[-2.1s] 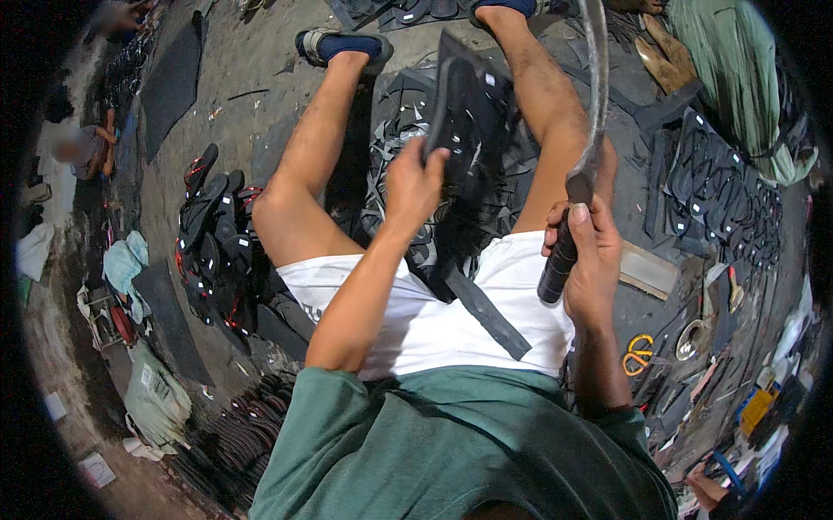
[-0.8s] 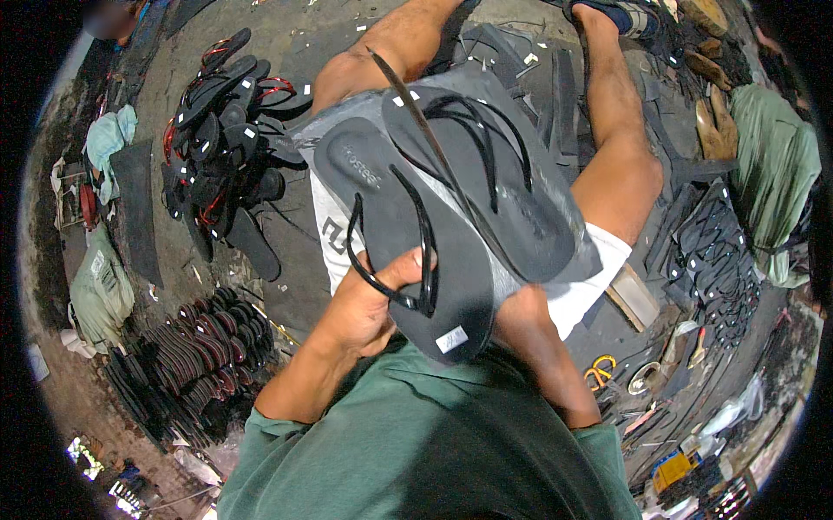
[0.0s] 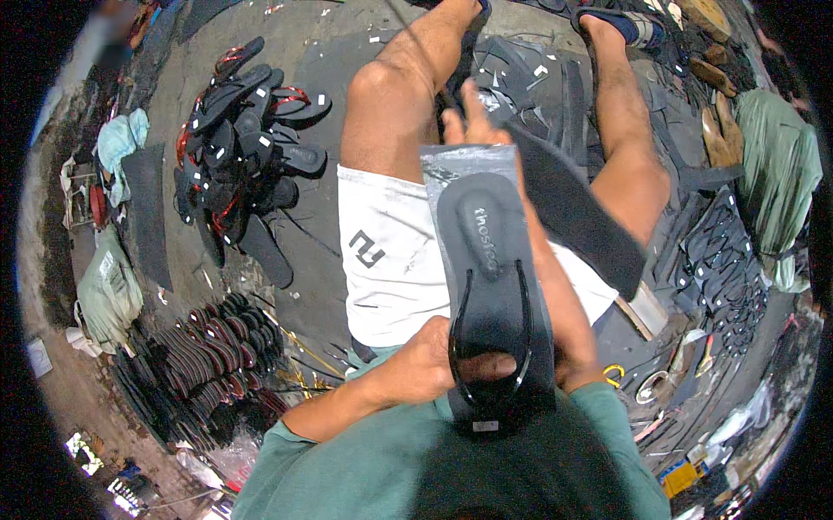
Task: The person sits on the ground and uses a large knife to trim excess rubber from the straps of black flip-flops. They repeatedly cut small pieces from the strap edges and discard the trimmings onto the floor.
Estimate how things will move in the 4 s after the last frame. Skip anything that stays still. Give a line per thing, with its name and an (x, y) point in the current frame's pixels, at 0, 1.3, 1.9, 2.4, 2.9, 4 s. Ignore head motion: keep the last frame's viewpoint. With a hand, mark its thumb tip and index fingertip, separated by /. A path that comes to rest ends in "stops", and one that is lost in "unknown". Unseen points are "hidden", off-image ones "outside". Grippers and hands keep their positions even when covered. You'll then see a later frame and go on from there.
large knife: (432, 71) (491, 216) (421, 244) (395, 186) (392, 188) (478, 136)
black flip-flop: (485, 299) (382, 276) (406, 283) (415, 270) (432, 268) (467, 164)
black flip-flop: (566, 201) (494, 152) stops
left hand: (503, 347)/(501, 318) (329, 176)/(382, 188) (360, 202)/(400, 206) (409, 201)/(443, 198) (447, 215)/(461, 233) (489, 177)/(516, 173)
right hand: (463, 111)/(493, 83) (510, 313)/(489, 270) (507, 313)/(505, 280) (507, 253)/(492, 212) (497, 200)/(511, 203) (537, 263)/(547, 233)

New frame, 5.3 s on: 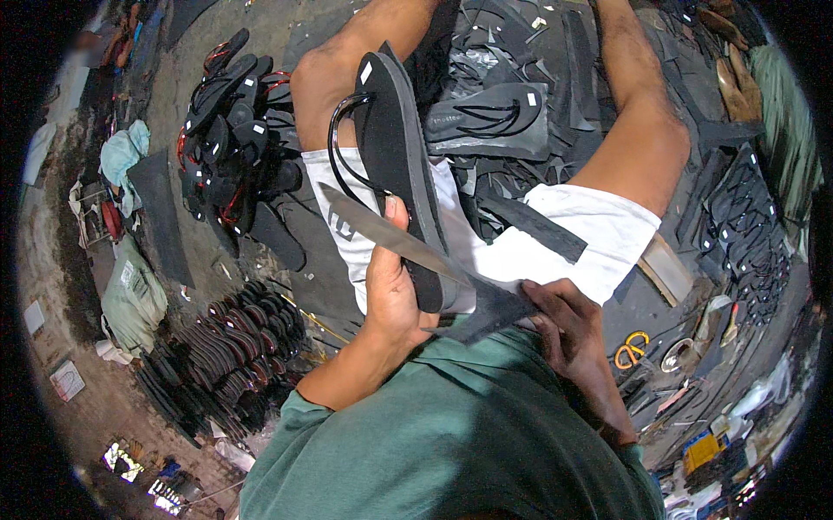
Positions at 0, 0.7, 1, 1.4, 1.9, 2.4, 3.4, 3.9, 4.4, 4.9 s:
large knife: (423, 256) (445, 54) (556, 54) (396, 87) (420, 155) (397, 133) (439, 134) (445, 138) (415, 116) (408, 148)
black flip-flop: (397, 175) (440, 195) (462, 170) (396, 261) (421, 253) (428, 195) (357, 87) (383, 74) (404, 121) (404, 155)
left hand: (384, 204)/(432, 217) (432, 238)/(474, 239) (457, 270)/(457, 235) (340, 146)/(395, 153) (387, 147)/(432, 158) (434, 172)/(455, 169) (341, 123)/(385, 103) (382, 122)/(418, 111) (416, 187)/(446, 165) (412, 212)/(443, 210)
right hand: (533, 313)/(523, 280) (482, 109)/(480, 78) (494, 142)/(501, 128) (496, 228)/(492, 169) (513, 250)/(519, 206) (515, 194)/(499, 163) (531, 253)/(537, 213) (531, 245)/(540, 205) (514, 216)/(509, 164) (499, 239)/(492, 194)

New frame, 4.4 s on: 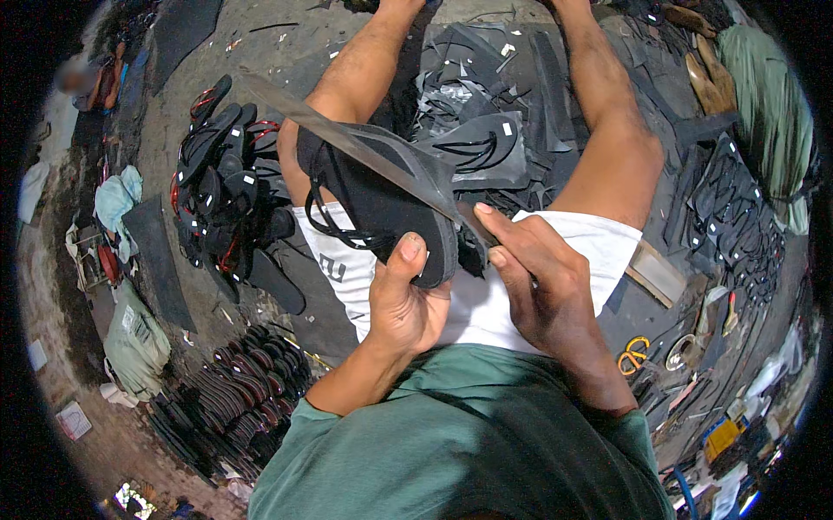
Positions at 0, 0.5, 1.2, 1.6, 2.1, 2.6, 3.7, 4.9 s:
large knife: (391, 172) (389, 200) (380, 203) (374, 125) (605, 111) (642, 148) (472, 135) (387, 215)
black flip-flop: (375, 201) (382, 220) (382, 229) (399, 241) (344, 178) (288, 115) stops
black flip-flop: (474, 149) (474, 149) (474, 149) (474, 149) (474, 149) (496, 93) (449, 147) (401, 222)
left hand: (398, 240)/(424, 214) (399, 260)/(428, 253) (405, 310)/(437, 287) (423, 326)/(440, 286) (415, 159)/(409, 134) (450, 132)/(437, 106) (398, 138)/(426, 118) (417, 260)/(440, 239)
right hand: (492, 255)/(482, 208) (483, 276)/(471, 236) (471, 262)/(457, 222) (422, 165)/(409, 138) (611, 136)/(595, 123) (643, 190)/(624, 164) (537, 264)/(552, 222) (490, 279)/(472, 234)

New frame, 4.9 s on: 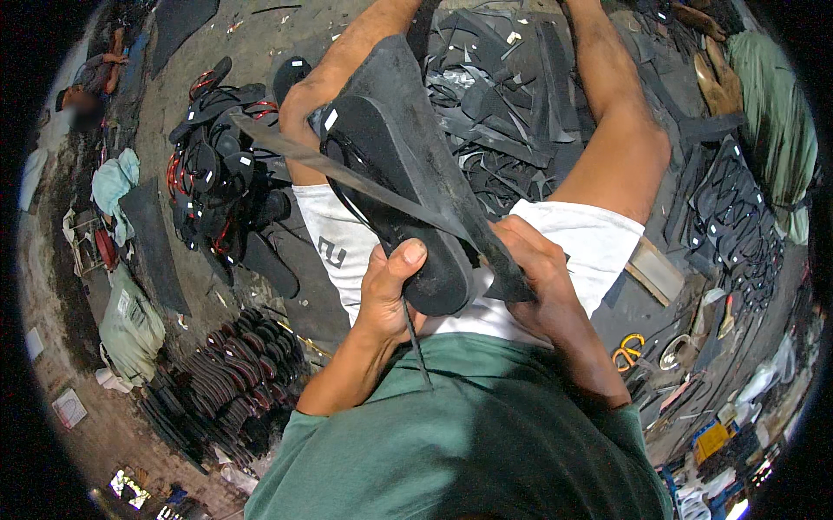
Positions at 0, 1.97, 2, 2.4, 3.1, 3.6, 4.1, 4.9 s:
large knife: (384, 195) (399, 235) (394, 227) (371, 184) (364, 183) (404, 94) (484, 137) (443, 188)
black flip-flop: (397, 201) (387, 285) (388, 283) (403, 248) (415, 258) (369, 217) (552, 162) (429, 187)
left hand: (413, 243)/(438, 222) (365, 220)/(402, 210) (370, 221)/(405, 211) (408, 214)/(432, 201) (428, 225)/(463, 217) (408, 211)/(450, 205) (419, 158)/(449, 145) (411, 236)/(436, 211)
right hand: (488, 265)/(472, 218) (499, 307)/(493, 265) (495, 298)/(488, 254) (485, 247)/(486, 236) (504, 203)/(477, 196) (497, 226)/(490, 154) (548, 260)/(569, 223) (527, 294)/(525, 247)

